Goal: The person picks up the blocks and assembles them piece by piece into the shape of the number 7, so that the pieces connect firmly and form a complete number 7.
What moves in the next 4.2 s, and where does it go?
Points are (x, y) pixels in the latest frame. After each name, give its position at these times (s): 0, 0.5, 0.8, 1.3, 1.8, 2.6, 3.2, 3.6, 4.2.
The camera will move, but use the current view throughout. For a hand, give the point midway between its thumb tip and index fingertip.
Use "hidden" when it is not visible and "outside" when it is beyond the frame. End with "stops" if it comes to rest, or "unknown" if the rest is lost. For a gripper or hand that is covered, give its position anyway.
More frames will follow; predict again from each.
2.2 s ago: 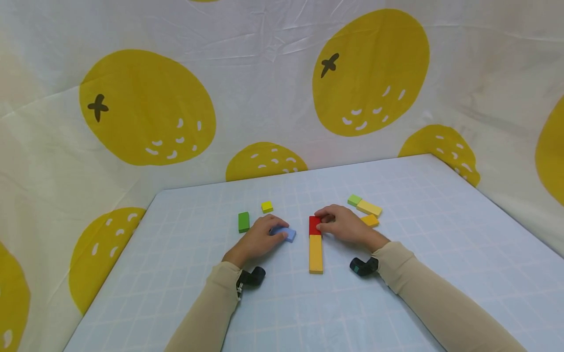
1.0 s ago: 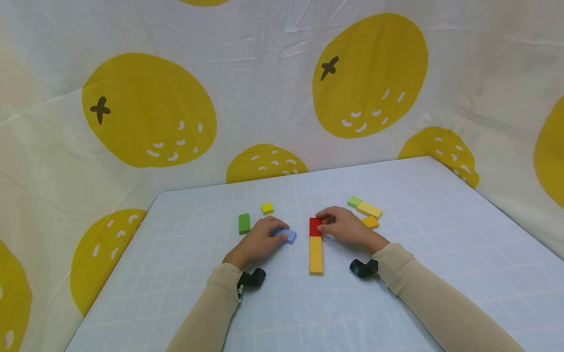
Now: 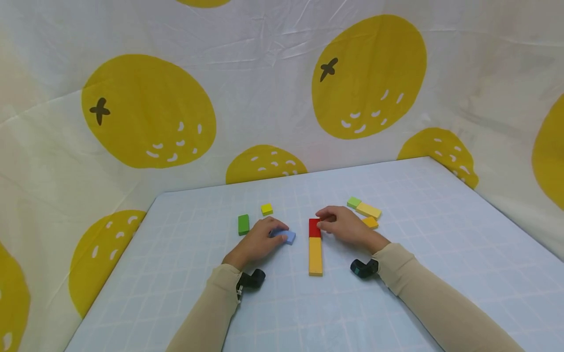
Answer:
right hand: (316, 222) (326, 212) (340, 204) (358, 193) (372, 189) (384, 192) (378, 202) (376, 205) (375, 206)

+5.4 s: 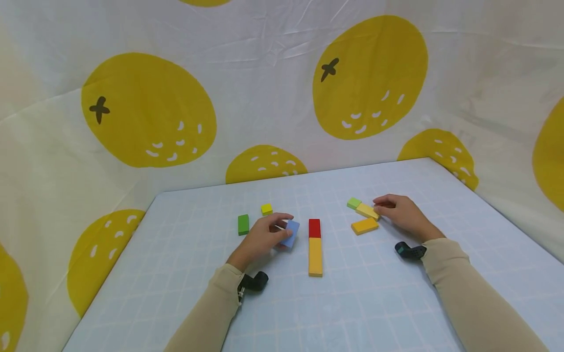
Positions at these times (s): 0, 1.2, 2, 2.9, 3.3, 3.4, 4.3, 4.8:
light blue rectangular block: (290, 234) (295, 226) (302, 218) (303, 209) (305, 205) (307, 205) (311, 205) (313, 206)
left hand: (292, 227) (295, 223) (302, 215) (302, 203) (305, 200) (306, 200) (309, 199) (311, 200)

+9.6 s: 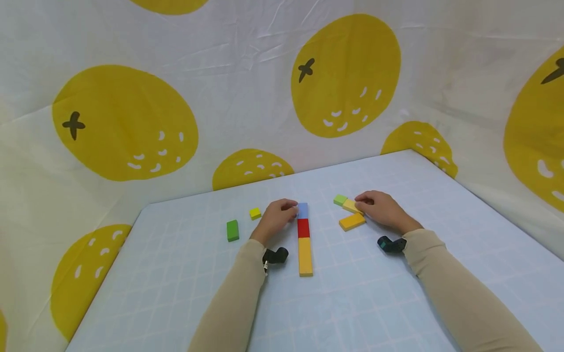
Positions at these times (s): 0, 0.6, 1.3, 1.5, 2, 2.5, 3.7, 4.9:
pale yellow rectangular block: (352, 206) (352, 206) (352, 206) (353, 206) (353, 206) (352, 206) (350, 202) (339, 202)
left hand: (298, 209) (285, 215) (260, 207) (251, 206) (248, 203) (252, 210) (253, 214) (253, 215)
right hand: (357, 203) (356, 204) (356, 206) (355, 206) (355, 206) (353, 206) (352, 200) (339, 196)

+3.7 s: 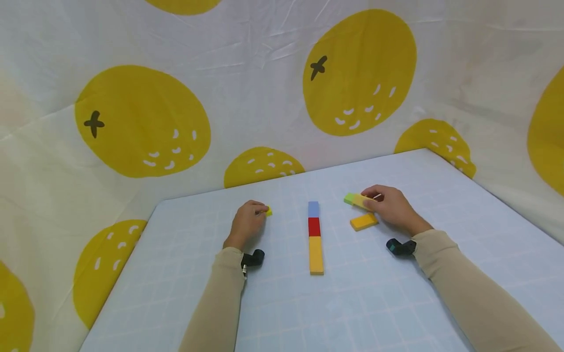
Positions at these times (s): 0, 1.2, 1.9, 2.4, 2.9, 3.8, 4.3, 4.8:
pale yellow rectangular block: (362, 201) (351, 201) (346, 203) (340, 199) (333, 195) (323, 190) (320, 185) (318, 188)
right hand: (364, 199) (351, 195) (344, 197) (339, 193) (334, 189) (325, 184) (322, 179) (320, 181)

